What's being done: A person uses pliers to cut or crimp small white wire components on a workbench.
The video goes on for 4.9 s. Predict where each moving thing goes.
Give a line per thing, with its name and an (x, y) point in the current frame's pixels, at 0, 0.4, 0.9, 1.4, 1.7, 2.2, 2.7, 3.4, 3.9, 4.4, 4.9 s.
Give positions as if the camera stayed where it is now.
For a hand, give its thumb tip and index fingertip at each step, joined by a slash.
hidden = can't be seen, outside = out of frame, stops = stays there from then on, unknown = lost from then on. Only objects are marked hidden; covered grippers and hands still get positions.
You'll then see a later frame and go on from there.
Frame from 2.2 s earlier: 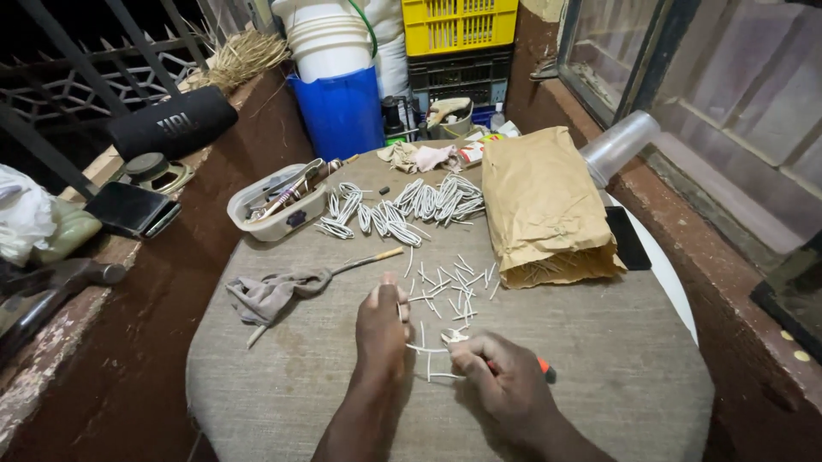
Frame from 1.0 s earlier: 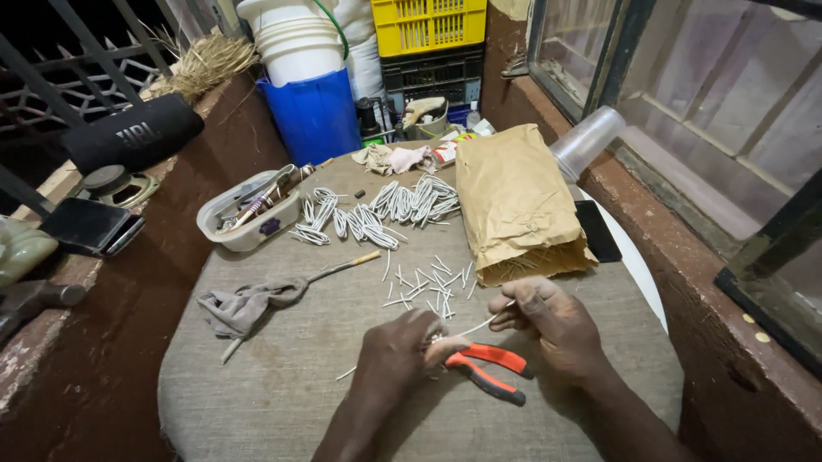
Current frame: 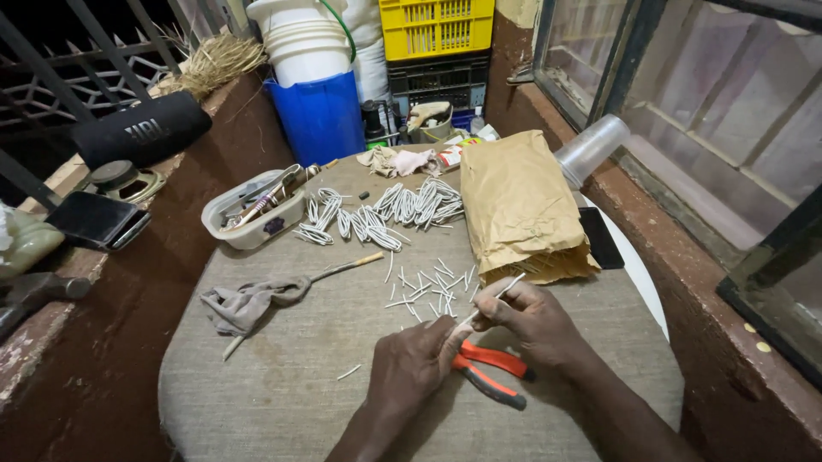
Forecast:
orange-handled cutting pliers: (480, 364) (480, 364) (478, 348) (492, 323) (479, 323) (476, 319) (469, 323) (454, 335) (433, 338) (441, 327) (454, 328)
folded white wire bundle: (460, 329) (442, 315) (405, 303) (419, 298) (420, 308) (423, 309) (421, 312) (417, 305) stops
left hand: (464, 335)/(451, 339) (441, 316)/(437, 329) (409, 309)/(429, 303) (419, 312)/(424, 291) (425, 315)/(433, 289) (428, 317)/(433, 295) (428, 319)/(433, 303) (423, 312)/(424, 304) (422, 311)/(425, 305) (425, 315)/(427, 325) (426, 311)/(413, 329)
right hand: (480, 302)/(479, 309) (472, 317)/(477, 289) (502, 355)/(516, 374) (493, 343)/(510, 358) (482, 338)/(506, 356) (484, 334)/(502, 331) (470, 333)/(464, 327) (468, 349)/(458, 344) (456, 348)/(452, 342) (455, 334)/(462, 344) (473, 339)/(487, 353)

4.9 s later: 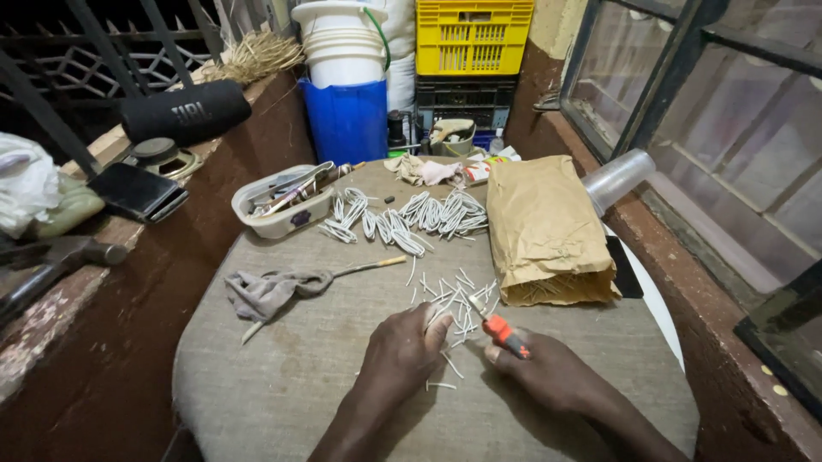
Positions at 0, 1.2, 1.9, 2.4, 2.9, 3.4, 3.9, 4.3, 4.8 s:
orange-handled cutting pliers: (500, 331) (480, 330) (508, 356) (560, 359) stops
folded white wire bundle: (437, 314) (436, 312) (420, 320) (450, 307) (458, 317) (462, 315) (484, 339) (481, 332) (445, 317)
left hand: (448, 318)/(432, 335) (454, 312)/(451, 300) (444, 322)/(432, 325) (468, 313)/(476, 296) (468, 334)/(478, 325) (476, 325)/(473, 295) (501, 360)/(515, 323) (494, 347)/(506, 315) (439, 303)/(440, 279)
right hand: (491, 351)/(503, 366) (475, 348)/(467, 324) (474, 370)/(498, 358) (470, 337)/(466, 354) (514, 322)/(525, 346) (526, 305)/(504, 310) (555, 285)/(514, 311) (554, 291)/(515, 308) (536, 321)/(509, 315)

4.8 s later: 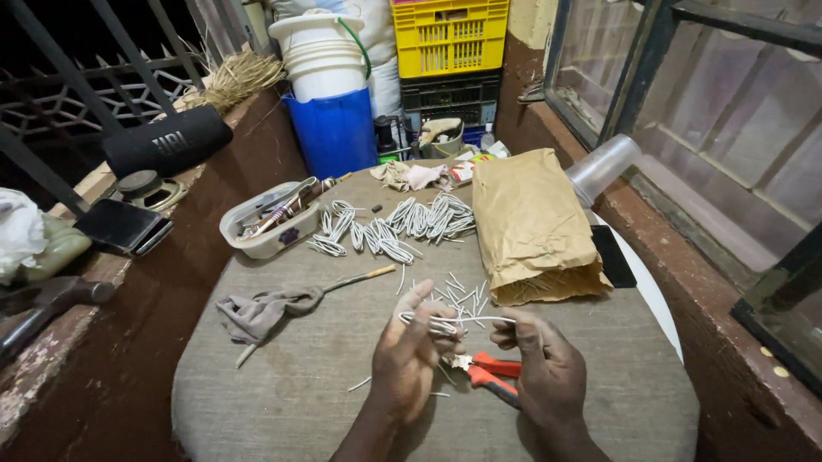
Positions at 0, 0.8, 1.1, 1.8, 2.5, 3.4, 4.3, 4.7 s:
orange-handled cutting pliers: (492, 372) (492, 372) (492, 372) (492, 372) (492, 372) (487, 372) (484, 350) (499, 353)
folded white wire bundle: (434, 325) (454, 356) (436, 314) (448, 332) (448, 334) (425, 331) (422, 326) (418, 326)
left hand: (424, 311)/(428, 286) (454, 382)/(488, 338) (444, 327)/(451, 301) (455, 341)/(471, 337) (452, 342)/(468, 340) (434, 328)/(429, 362) (440, 338)/(440, 315) (429, 326)/(437, 307)
right hand: (525, 322)/(500, 316) (560, 284)/(541, 307) (564, 295)/(535, 316) (633, 257)/(611, 254) (580, 245)/(623, 233) (493, 409)/(522, 377) (479, 362)/(514, 380) (495, 368)/(532, 382)

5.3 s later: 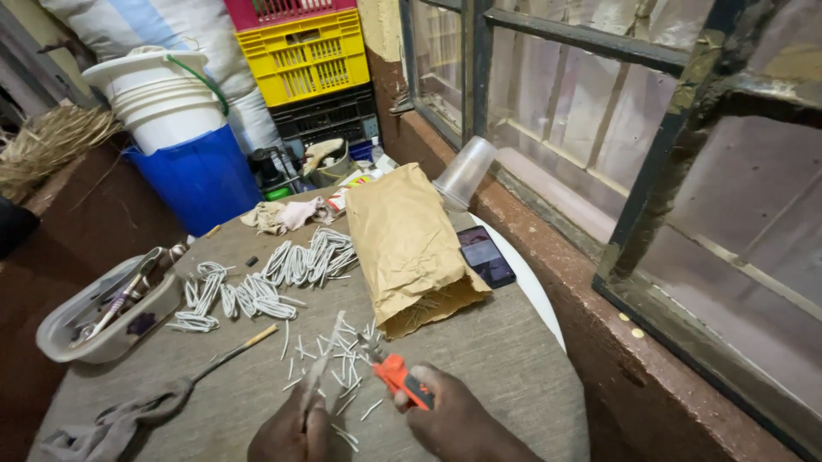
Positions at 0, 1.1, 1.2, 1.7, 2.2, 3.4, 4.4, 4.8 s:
orange-handled cutting pliers: (397, 376) (373, 414) (371, 417) (358, 405) (371, 389) (370, 380) (362, 392) (371, 382)
folded white wire bundle: (313, 382) (311, 389) (310, 391) (292, 391) (299, 395) (317, 386) (318, 389) (308, 397)
left hand: (310, 401)/(321, 356) (322, 390)/(319, 368) (322, 393)/(325, 372) (305, 382)/(329, 376) (310, 387)/(328, 384) (327, 398)/(319, 370) (325, 394)/(327, 377) (324, 399)/(320, 412)
right hand: (415, 415)/(404, 406) (390, 431)/(380, 431) (395, 423)/(385, 430) (361, 406)/(399, 402) (377, 429)/(378, 401) (350, 395)/(367, 400) (362, 418)/(356, 399) (360, 406)/(356, 382)

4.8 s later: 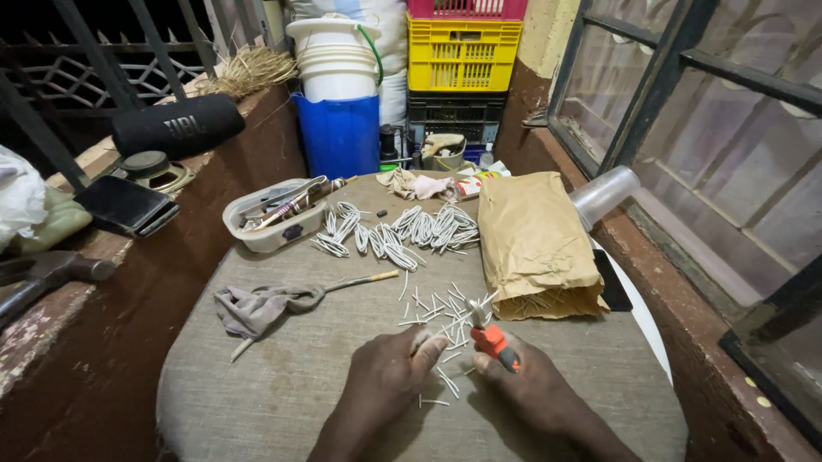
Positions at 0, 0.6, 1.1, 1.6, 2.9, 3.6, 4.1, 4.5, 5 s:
orange-handled cutting pliers: (492, 343) (494, 358) (488, 352) (485, 348) (480, 373) (494, 379) (506, 384) stops
folded white wire bundle: (425, 338) (433, 333) (434, 335) (438, 340) (426, 334) (433, 331) (446, 334) (461, 344) (468, 369)
left hand: (442, 343)/(428, 355) (439, 336)/(434, 346) (443, 335)/(441, 333) (449, 341)/(442, 347) (450, 346)/(434, 313) (439, 323)/(432, 297) (455, 340)/(454, 313) (471, 348)/(486, 348) (488, 377)/(516, 387)
right hand: (477, 359)/(467, 341) (479, 378)/(470, 359) (475, 371)/(477, 348) (473, 363)/(483, 355) (474, 341)/(468, 350) (460, 359)/(471, 377) (520, 330)/(525, 348) (523, 338)/(493, 331) (531, 319)/(504, 331)

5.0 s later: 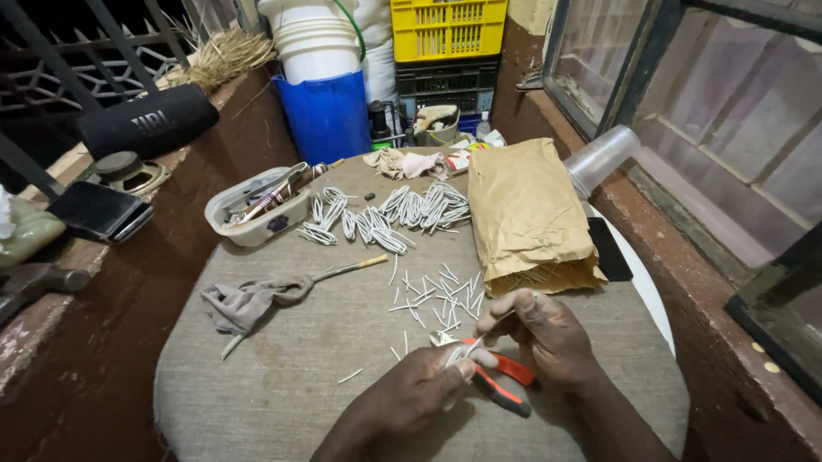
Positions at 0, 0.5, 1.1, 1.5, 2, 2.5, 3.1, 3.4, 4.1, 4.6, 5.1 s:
orange-handled cutting pliers: (496, 372) (496, 372) (490, 346) (482, 342) (476, 333) (477, 330) (473, 343) (470, 345) (462, 339) stops
folded white wire bundle: (457, 355) (451, 340) (427, 308) (426, 316) (425, 314) (416, 314) (409, 322) (412, 323) (410, 323) (415, 324) (416, 326)
left hand: (474, 365)/(506, 372) (472, 351)/(485, 364) (428, 326)/(434, 294) (427, 333)/(438, 297) (427, 332)/(431, 301) (425, 320)/(410, 334) (426, 320)/(433, 333) (428, 318)/(427, 331) (425, 321)/(431, 328) (428, 324)/(439, 310) (432, 324)/(434, 331)
right hand: (523, 299)/(495, 313) (512, 299)/(483, 279) (492, 345)/(503, 384) (487, 356)/(476, 372) (477, 353)/(480, 342) (466, 346)/(467, 316) (466, 358)/(456, 346) (471, 366)/(470, 355) (454, 355)/(478, 354) (457, 353)/(460, 322) (449, 350)/(451, 323)

